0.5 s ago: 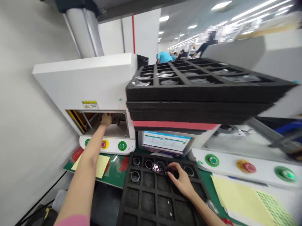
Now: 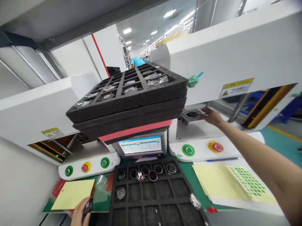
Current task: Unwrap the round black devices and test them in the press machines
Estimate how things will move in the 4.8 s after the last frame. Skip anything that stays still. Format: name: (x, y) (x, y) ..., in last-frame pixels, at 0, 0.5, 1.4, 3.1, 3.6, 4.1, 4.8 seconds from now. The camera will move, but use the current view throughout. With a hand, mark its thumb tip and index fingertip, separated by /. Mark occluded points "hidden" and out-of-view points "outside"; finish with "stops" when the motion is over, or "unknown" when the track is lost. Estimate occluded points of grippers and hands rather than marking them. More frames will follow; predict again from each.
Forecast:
round black smartwatch: (140, 176) (140, 176) (128, 176) hidden hidden (90, 138) (90, 138)
round black smartwatch: (153, 176) (153, 176) (154, 177) hidden hidden (194, 117) (194, 117)
round black smartwatch: (87, 208) (138, 222) stops
round black smartwatch: (193, 114) (200, 112) (165, 211) stops
left hand: (86, 210)/(90, 200) outside/(141, 214) (129, 177)/(129, 172) unknown
right hand: (199, 108)/(198, 109) (194, 110)/(197, 110) (153, 181)/(152, 169) unknown

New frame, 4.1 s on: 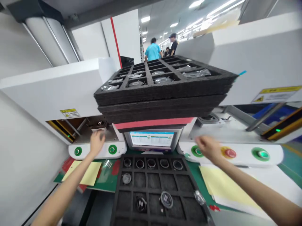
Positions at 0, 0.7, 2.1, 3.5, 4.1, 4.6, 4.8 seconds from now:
round black smartwatch: (141, 203) (141, 203) outside outside outside outside outside
left hand: (107, 134)/(107, 131) (125, 214)/(130, 209) outside outside outside outside outside
right hand: (188, 137)/(190, 136) (149, 158)/(151, 152) outside outside (222, 223)/(226, 220) outside outside

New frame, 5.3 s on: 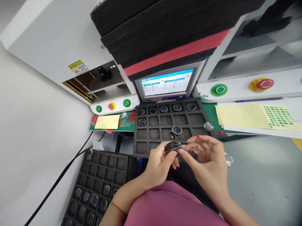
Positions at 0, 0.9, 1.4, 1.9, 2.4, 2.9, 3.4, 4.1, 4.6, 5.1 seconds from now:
round black smartwatch: (173, 148) (150, 119) stops
round black smartwatch: (176, 130) (176, 130) (176, 130) (176, 130) (167, 121) (179, 149) (176, 157) (190, 156) (187, 144) (188, 146)
clear film with blue tab: (228, 159) (228, 159) (228, 159) (228, 159) (228, 159) (228, 159) (228, 159) (228, 159) (228, 159) (204, 153)
left hand: (178, 150)/(180, 149) (159, 123)/(156, 117) (157, 122)/(153, 121) (170, 125)/(168, 123) (171, 123)/(174, 123) (185, 153)/(178, 148) (178, 162)/(179, 155) (182, 154)/(182, 149) (191, 139)/(188, 144) (189, 141)/(187, 146)
right hand: (178, 148)/(196, 139) (279, 151)/outside (273, 159)/(289, 163) (254, 159)/(257, 158) (241, 151)/(235, 159) (191, 154)/(199, 150) (190, 163)/(197, 163) (204, 168)/(212, 171) (235, 152)/(249, 143) (215, 152)/(235, 141)

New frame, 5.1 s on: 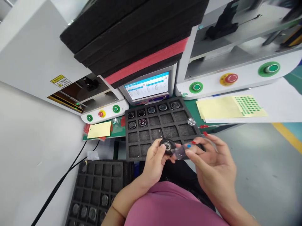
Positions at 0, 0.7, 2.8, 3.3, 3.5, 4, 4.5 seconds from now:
round black smartwatch: (168, 147) (167, 145) hidden hidden hidden (154, 123) (154, 123)
round black smartwatch: (105, 200) (105, 200) hidden (97, 214) (89, 213) (108, 179) (129, 167)
clear film with blue tab: (182, 151) (167, 150) hidden hidden hidden hidden hidden
clear film with blue tab: hidden hidden hidden hidden hidden (128, 172) (142, 164)
left hand: (167, 142)/(169, 146) (157, 149)/(168, 141) (94, 192)/(94, 189) (111, 205)/(109, 203) (107, 202)/(105, 199) (117, 177)/(135, 167) (143, 169)/(152, 164)
right hand: (188, 149)/(204, 137) (170, 152)/(187, 142) unknown

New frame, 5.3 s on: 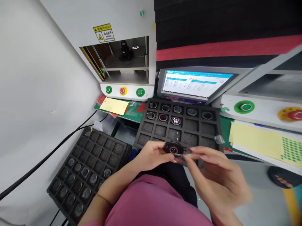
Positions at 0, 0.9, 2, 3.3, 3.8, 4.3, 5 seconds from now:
round black smartwatch: (174, 149) (167, 141) (171, 152) (185, 165) (186, 168) stops
clear film with blue tab: (182, 157) (220, 155) hidden hidden (225, 155) stops
left hand: (179, 157)/(178, 155) (170, 137)/(171, 142) (179, 155)/(184, 143) (186, 187)/(192, 149) (189, 184)/(194, 151) (187, 179)/(199, 154) (189, 185)/(196, 156)
right hand: (186, 157)/(198, 158) (231, 149)/(232, 152) (190, 156)/(204, 151) (209, 162)/(234, 164) (198, 176)/(225, 180) (198, 175)/(227, 181) (191, 177)/(192, 153)

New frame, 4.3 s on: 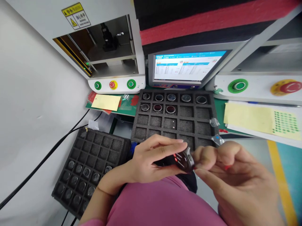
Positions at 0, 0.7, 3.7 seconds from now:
round black smartwatch: (184, 159) (181, 161) (187, 177)
left hand: (183, 170)/(193, 144) (184, 177)/(189, 148) (183, 156)/(193, 176)
right hand: (193, 165)/(223, 168) (186, 170)/(186, 144) (194, 192)/(226, 173)

